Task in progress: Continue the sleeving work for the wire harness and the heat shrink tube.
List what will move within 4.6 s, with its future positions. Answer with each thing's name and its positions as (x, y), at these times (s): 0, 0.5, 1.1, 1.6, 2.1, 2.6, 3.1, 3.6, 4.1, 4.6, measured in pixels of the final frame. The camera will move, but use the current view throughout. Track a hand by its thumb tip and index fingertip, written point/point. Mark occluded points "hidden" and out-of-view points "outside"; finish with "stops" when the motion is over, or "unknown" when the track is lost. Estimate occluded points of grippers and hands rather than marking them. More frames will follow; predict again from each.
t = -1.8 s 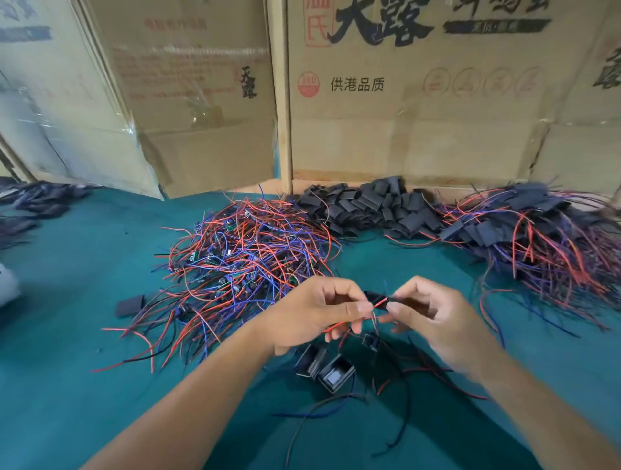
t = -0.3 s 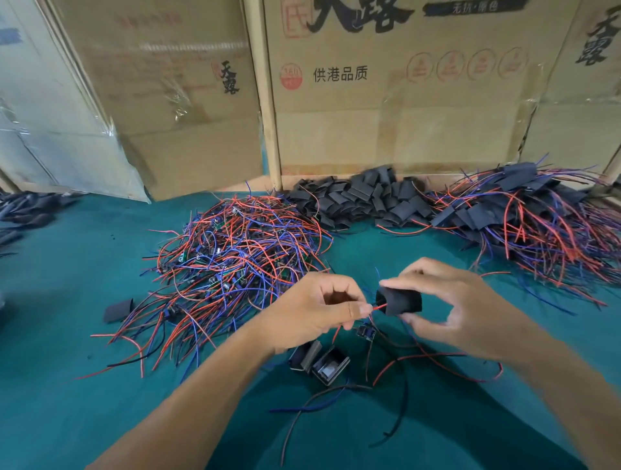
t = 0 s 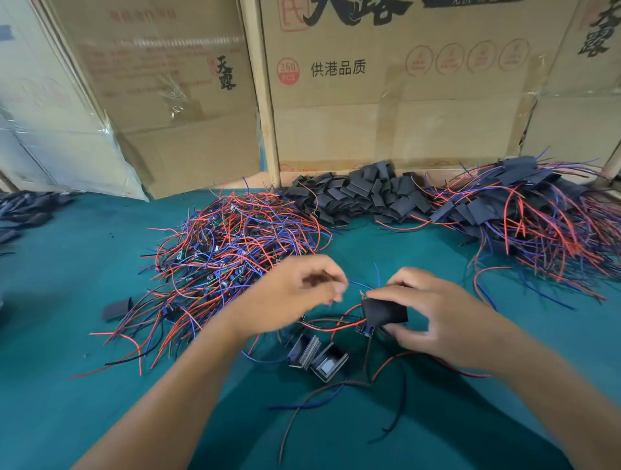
black heat shrink tube: (384, 311) (368, 314) (373, 297) (376, 289) (378, 289) (377, 289) (385, 276) (382, 281) (378, 287) (373, 288)
wire harness with small circuit board: (325, 325) (297, 317) (345, 294) (349, 285) (349, 284) (352, 286) (366, 275) (372, 281) (373, 286) (371, 288)
left hand: (340, 290)/(340, 293) (297, 321)/(297, 311) (353, 302)/(342, 290) (355, 290)/(344, 280) (354, 288)/(344, 279) (355, 287)/(348, 279) (347, 252)/(332, 278) (362, 276)/(355, 292) (363, 289)/(361, 303) (357, 290)/(361, 291)
right hand: (385, 328)/(367, 297) (366, 330)/(359, 297) (377, 311)/(374, 285) (377, 303)/(375, 280) (375, 302)/(374, 278) (375, 301)/(375, 278) (383, 289)/(382, 265) (381, 291)/(380, 265) (378, 298)/(373, 270) (389, 300)/(394, 302)

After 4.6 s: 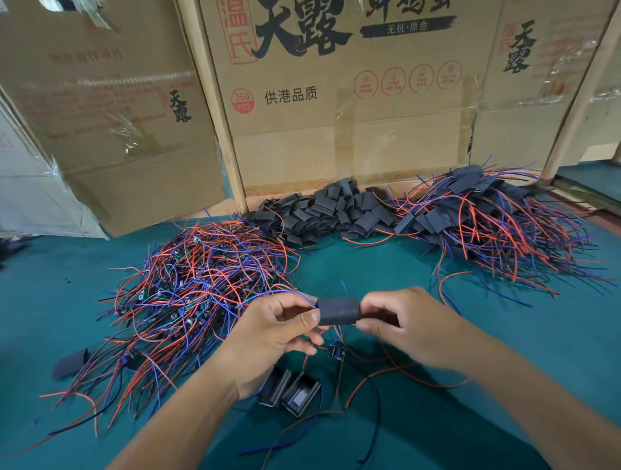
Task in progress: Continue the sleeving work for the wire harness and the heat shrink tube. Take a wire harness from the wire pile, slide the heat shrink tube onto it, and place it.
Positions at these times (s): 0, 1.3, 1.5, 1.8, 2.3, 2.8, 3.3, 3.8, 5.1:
black heat shrink tube: (339, 310) (375, 236) (445, 155) (472, 171) hidden hidden hidden hidden hidden
wire harness with small circuit board: (337, 310) (371, 236) (445, 157) (472, 173) hidden hidden hidden hidden hidden
left hand: (321, 316)/(325, 316) (317, 308)/(312, 309) (310, 304)/(304, 315) (312, 312)/(304, 323) (313, 315)/(301, 324) (317, 353)/(310, 354) (309, 342)/(300, 341) (317, 337)/(302, 341) (237, 290)/(225, 292)
right hand: (356, 321)/(361, 322) (379, 240)/(380, 246) (444, 154)/(449, 155) (479, 162)/(474, 166) (313, 218)/(309, 223) (243, 297)/(254, 298) (235, 282)/(255, 277) (257, 280)/(267, 287) (254, 286)/(264, 282)

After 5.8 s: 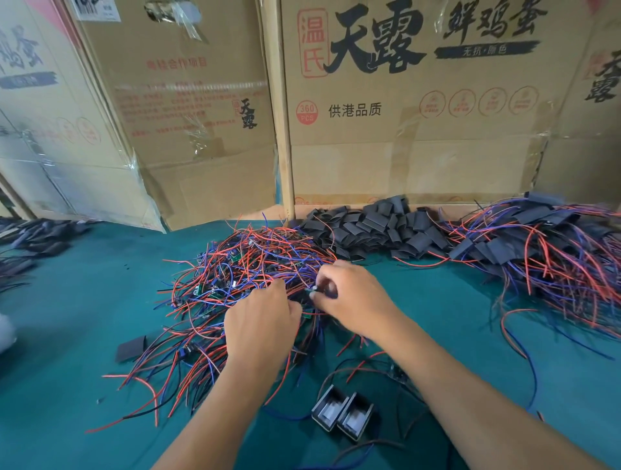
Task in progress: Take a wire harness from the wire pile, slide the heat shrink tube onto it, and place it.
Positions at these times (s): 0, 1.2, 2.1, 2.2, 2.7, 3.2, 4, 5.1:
wire harness with small circuit board: (312, 290) (319, 286) (303, 288) (301, 286) (296, 273) (298, 272) (369, 319) (387, 341)
black heat shrink tube: hidden hidden (339, 229) (349, 221) (456, 289) (443, 309) (417, 327) (406, 342)
left hand: (286, 295)/(279, 302) (316, 269)/(322, 286) (319, 281)/(312, 291) (317, 279)/(314, 286) (305, 273)/(303, 277) (305, 271)/(303, 276) (378, 317)/(393, 317) (394, 341)/(385, 338)
right hand: (310, 293)/(318, 290) (326, 282)/(322, 282) (343, 235)/(346, 231) (349, 227)/(356, 229) (461, 277)/(427, 289) (433, 319)/(426, 298) (414, 337)/(409, 318) (395, 352)/(400, 334)

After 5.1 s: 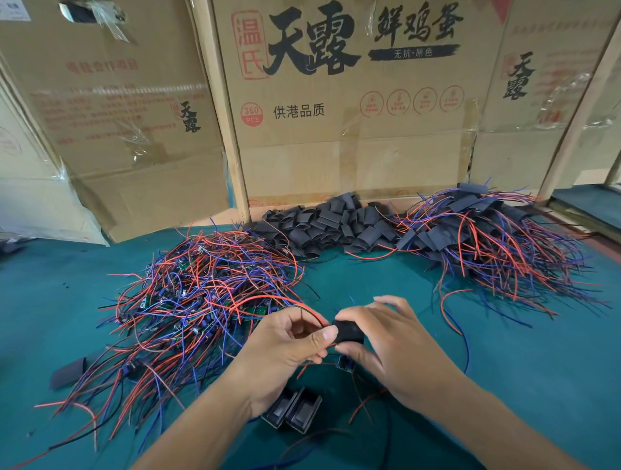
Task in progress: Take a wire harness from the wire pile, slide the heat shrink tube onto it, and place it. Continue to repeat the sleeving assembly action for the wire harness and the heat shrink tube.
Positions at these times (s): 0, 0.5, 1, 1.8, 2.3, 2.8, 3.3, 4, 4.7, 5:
wire harness with small circuit board: (330, 332) (332, 331) (335, 330) (337, 338) (345, 325) (432, 204) (463, 188) stops
black heat shrink tube: (348, 331) (352, 330) (351, 329) (346, 338) (350, 324) (432, 204) (463, 188) (468, 185) stops
left hand: (335, 332)/(329, 330) (332, 331)/(328, 328) (333, 334)/(331, 334) (343, 343)/(333, 339) (353, 347)/(340, 331) (321, 324)/(322, 330) (306, 308)/(299, 317) (251, 304)/(251, 307) (247, 321)/(249, 312) (262, 313)/(260, 299)
right hand: (337, 342)/(343, 325) (337, 337)/(338, 323) (339, 338)/(329, 309) (336, 348)/(322, 308) (345, 337)/(333, 315) (432, 207)/(431, 206) (457, 176)/(464, 167) (339, 330)/(335, 320) (326, 336)/(324, 329) (326, 336)/(324, 331)

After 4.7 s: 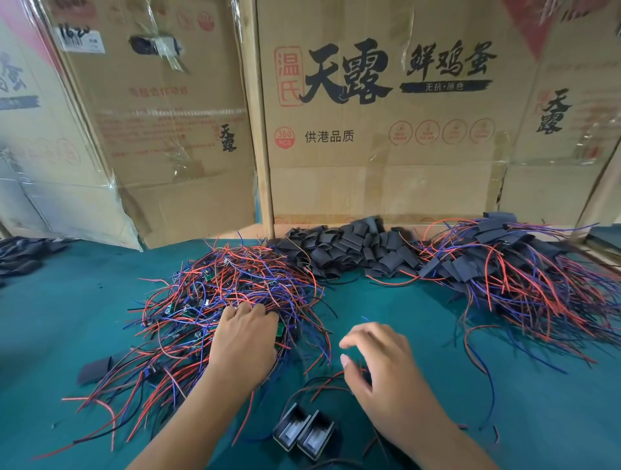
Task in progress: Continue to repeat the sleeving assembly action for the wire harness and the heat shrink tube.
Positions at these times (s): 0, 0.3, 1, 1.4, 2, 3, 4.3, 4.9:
wire harness with small circuit board: (279, 329) (284, 329) (280, 323) (276, 279) (297, 290) (278, 285) (286, 285) (276, 283)
black heat shrink tube: hidden hidden hidden hidden hidden hidden (354, 341) (406, 309)
left hand: (265, 337)/(267, 327) (280, 330)/(279, 315) (291, 317)/(282, 308) (283, 281)/(284, 278) (291, 288)/(304, 281) (279, 289)/(285, 273) (281, 286)/(284, 275) (266, 282)/(272, 274)
right hand: (343, 360)/(342, 352) (343, 359)/(342, 354) (341, 362)/(339, 357) (343, 359)/(340, 352) (357, 347)/(354, 345) (362, 255)/(377, 255) (363, 338)/(339, 332) (393, 320)/(396, 296)

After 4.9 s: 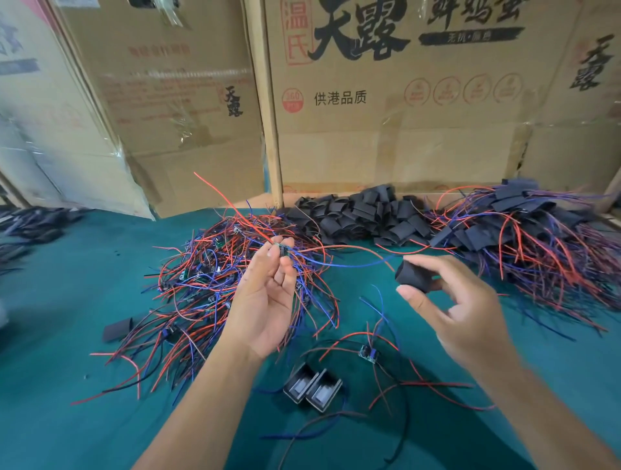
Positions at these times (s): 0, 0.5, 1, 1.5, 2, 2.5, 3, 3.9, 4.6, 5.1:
wire harness with small circuit board: (284, 250) (285, 251) (292, 255) (289, 253) (325, 276) (323, 282) (317, 295) (360, 309) (363, 311) (365, 315)
black heat shrink tube: (414, 276) (422, 271) (413, 280) (409, 283) (404, 284) (400, 290) (399, 297) (387, 309) (382, 313) (379, 316)
left hand: (275, 249)/(280, 241) (278, 250)/(283, 242) (283, 251)/(288, 245) (280, 251)/(286, 244) (323, 271)/(319, 271) (334, 280)/(322, 273) (336, 286)/(325, 286) (354, 306)/(367, 305) (357, 308)/(354, 303) (361, 315)/(358, 308)
right hand: (401, 287)/(405, 263) (418, 281)/(409, 254) (413, 290)/(397, 265) (404, 295)/(394, 270) (399, 291)/(402, 274) (391, 301)/(393, 283) (391, 306)/(396, 293) (380, 318)/(380, 305) (375, 323)/(378, 307) (370, 326)/(372, 310)

